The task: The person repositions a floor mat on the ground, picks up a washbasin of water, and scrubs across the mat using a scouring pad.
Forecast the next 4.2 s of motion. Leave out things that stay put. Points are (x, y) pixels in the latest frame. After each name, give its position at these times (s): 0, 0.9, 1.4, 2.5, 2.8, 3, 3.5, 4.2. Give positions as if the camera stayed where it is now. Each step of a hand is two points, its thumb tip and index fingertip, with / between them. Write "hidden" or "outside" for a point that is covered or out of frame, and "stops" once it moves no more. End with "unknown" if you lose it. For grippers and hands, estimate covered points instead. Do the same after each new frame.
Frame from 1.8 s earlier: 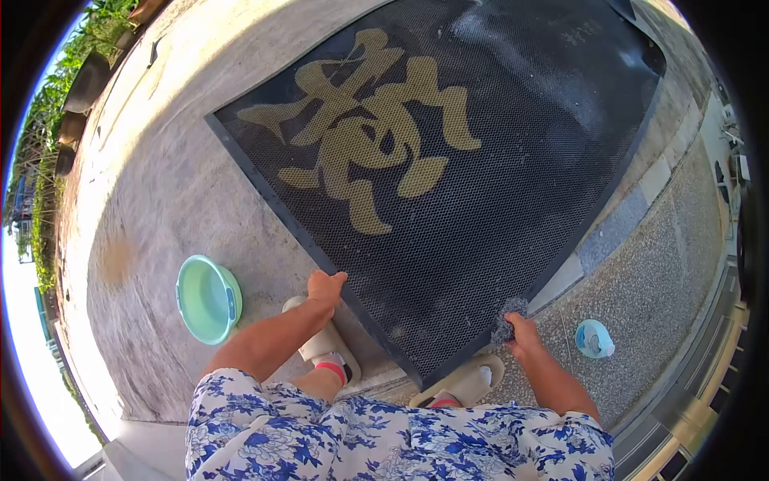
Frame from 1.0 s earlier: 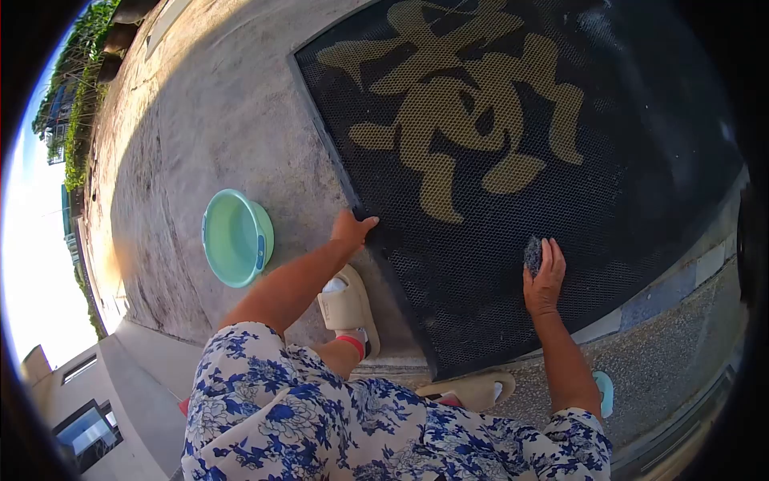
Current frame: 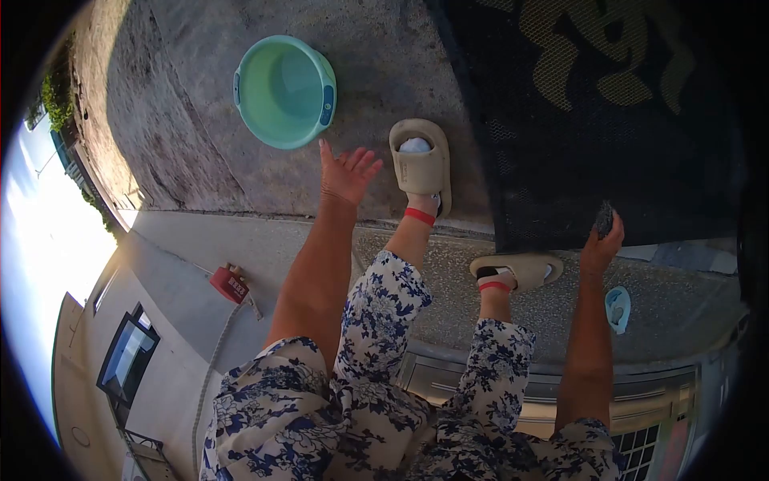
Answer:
mint green washbasin: (285, 93) (233, 125) (154, 202) hidden hidden outside outside hidden
gray steel scouring pad: (603, 220) (549, 438) (513, 440) (381, 388) (271, 360) (188, 295) (156, 243) (183, 266)
left hand: (326, 134)/(349, 147) (242, 206)/(239, 186) (167, 277)/(167, 258) unknown
right hand: (596, 224)/(615, 210) (536, 439)/(560, 434) (498, 443)/(533, 435) (368, 394)/(408, 379) (262, 354)/(290, 354) (180, 288)/(204, 297) (144, 238)/(171, 245) (170, 261)/(202, 264)

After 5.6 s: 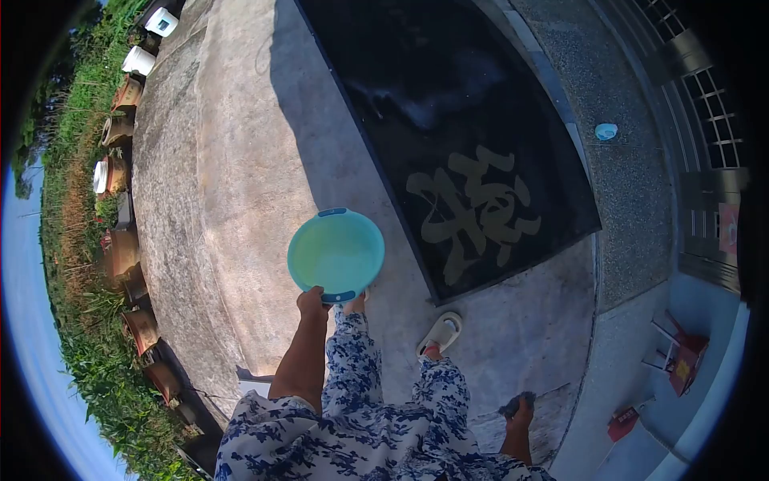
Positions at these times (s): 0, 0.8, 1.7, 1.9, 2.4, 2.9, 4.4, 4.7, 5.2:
mint green washbasin: (335, 255) (329, 165) (340, 93) (344, 92) (366, 55) (394, 67) (372, 73) (367, 63) (368, 68)
gray steel scouring pad: (520, 403) (448, 370) (444, 256) (447, 284) (459, 236) (485, 254) (448, 142) (498, 167) (456, 164)
left hand: (322, 287)/(320, 286) (302, 184)/(304, 183) (315, 102)/(317, 104) (319, 97)/(321, 100) (337, 65)/(337, 66) (368, 66)/(369, 68) (351, 83)/(352, 85) (345, 74)/(345, 75) (340, 75)/(341, 74)
right hand: (521, 396)/(525, 395) (456, 360)/(456, 367) (445, 250)/(452, 262) (446, 278)/(453, 290) (450, 232)/(461, 239) (480, 254)/(489, 261) (443, 149)/(445, 141) (474, 169)/(479, 162) (455, 173)/(458, 162)

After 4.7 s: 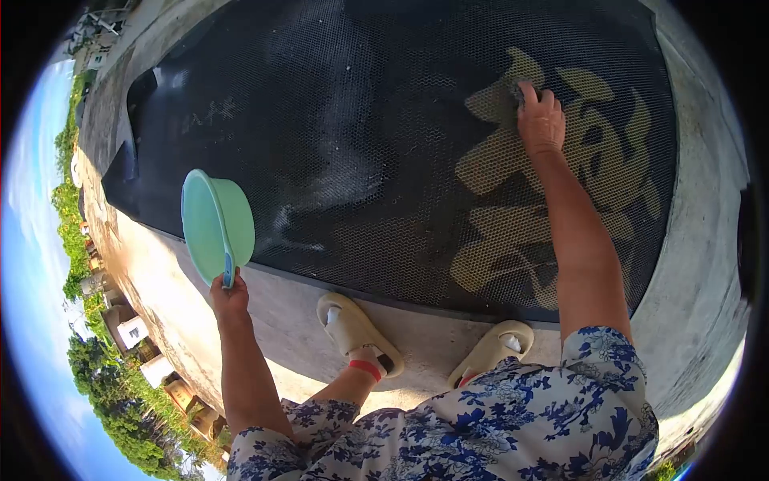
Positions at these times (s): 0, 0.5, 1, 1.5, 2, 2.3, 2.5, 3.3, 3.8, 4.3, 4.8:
mint green washbasin: (217, 227) (218, 239) (244, 233) (229, 266) (226, 279) (232, 287) (228, 292) (233, 295) (242, 271) (234, 261) (240, 289)
gray steel scouring pad: (523, 94) (478, 176) (422, 239) (363, 236) (345, 156) (319, 112) (320, 113) (321, 232) (320, 237) (314, 204) (331, 221)
left hand: (221, 274)/(224, 271) (214, 296)/(215, 286) (250, 296)/(248, 282) (230, 313)/(232, 309) (231, 325)/(232, 319) (233, 334)/(237, 327) (234, 337)/(236, 330) (239, 342)/(244, 334) (229, 320)/(230, 312) (221, 306)/(221, 298) (232, 331)/(233, 324)
right hand: (501, 140)/(494, 122) (494, 191)/(474, 168) (435, 255)/(413, 247) (374, 245)/(355, 243) (354, 166)/(340, 161) (335, 119)/(319, 116) (329, 119)/(316, 112) (332, 229)/(321, 236) (332, 246)/(316, 247) (329, 205)/(312, 210) (341, 215)/(328, 221)

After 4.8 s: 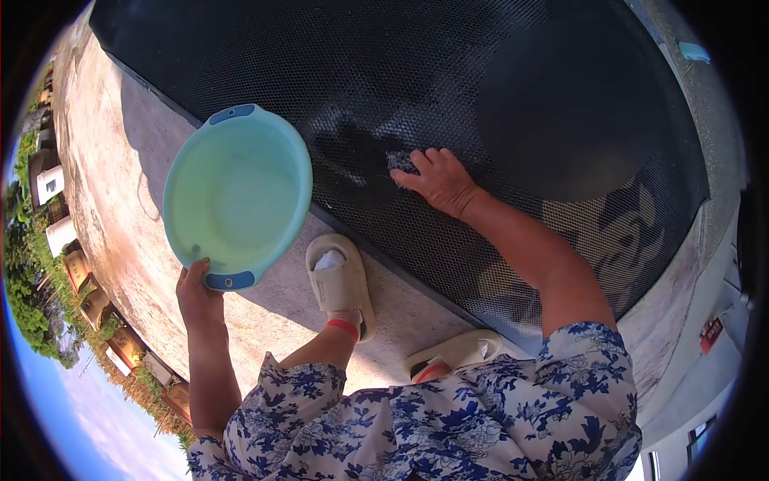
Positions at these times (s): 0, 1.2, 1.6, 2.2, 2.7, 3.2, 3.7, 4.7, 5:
mint green washbasin: (237, 197) (284, 176) (289, 182) (308, 81) (217, 106) (208, 105) stops
gray steel scouring pad: (401, 165) (481, 140) (637, 218) (636, 239) (553, 211) (552, 214) (649, 228) (595, 75) (615, 63)
left hand: (203, 258)/(203, 242) (235, 247)/(235, 232) (240, 252)/(240, 231) (271, 144)/(275, 137) (211, 151)/(209, 151) (275, 117)/(275, 132) (535, 154)/(511, 93) (536, 158)/(507, 95) unknown
right hand: (418, 167)/(398, 164) (480, 159)/(475, 140) (620, 214)/(635, 211) (632, 244)/(645, 238) (545, 230)/(560, 211) (538, 230)/(558, 212) (643, 230)/(655, 227) (589, 84)/(597, 72) (613, 71)/(619, 62)

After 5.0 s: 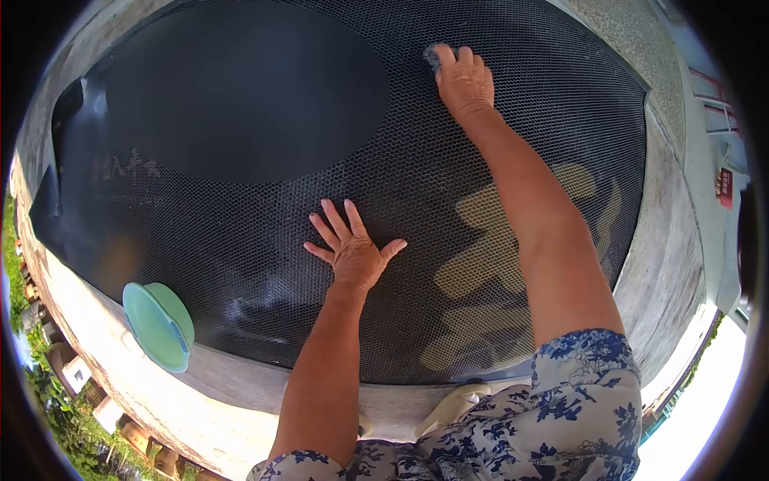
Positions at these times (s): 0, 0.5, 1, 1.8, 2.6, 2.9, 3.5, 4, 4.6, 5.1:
gray steel scouring pad: (436, 57) (349, 71) (372, 93) (436, 113) (449, 224) (447, 170) (361, 295) (268, 208) (278, 146) (242, 169)
right hand: (441, 67)/(440, 50) (360, 86)/(352, 67) (382, 105)/(378, 80) (435, 133)/(440, 106) (460, 234)/(451, 222) (444, 191)/(449, 166) (371, 305)/(353, 298) (277, 217)/(264, 206) (287, 160)/(277, 139) (249, 179)/(237, 164)

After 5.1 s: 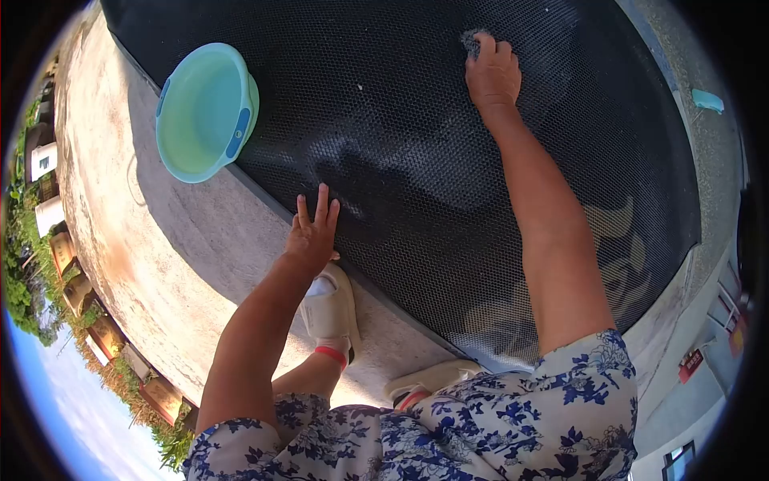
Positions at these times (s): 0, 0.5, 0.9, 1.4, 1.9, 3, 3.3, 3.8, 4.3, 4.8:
gray steel scouring pad: (476, 43) (347, 89) (435, 166) (442, 240) (437, 295) (482, 309) (536, 344) (520, 300) (520, 295) (458, 259)
left hand: (336, 258)/(334, 201) (335, 254)/(333, 199) (336, 257)/(334, 200) (335, 260)/(335, 202) (333, 257)/(334, 197) (442, 297)/(458, 239) (443, 296)/(454, 236) (446, 300)/(454, 237) (409, 297)/(433, 244) (334, 202)/(330, 133)
right hand: (471, 55)/(478, 37) (354, 103)/(339, 90) (444, 170)/(429, 162) (456, 244)/(440, 239) (451, 297)/(436, 294) (481, 324)/(472, 320) (532, 351)/(535, 343) (516, 305)/(522, 304) (513, 306)/(519, 295) (455, 272)/(457, 256)

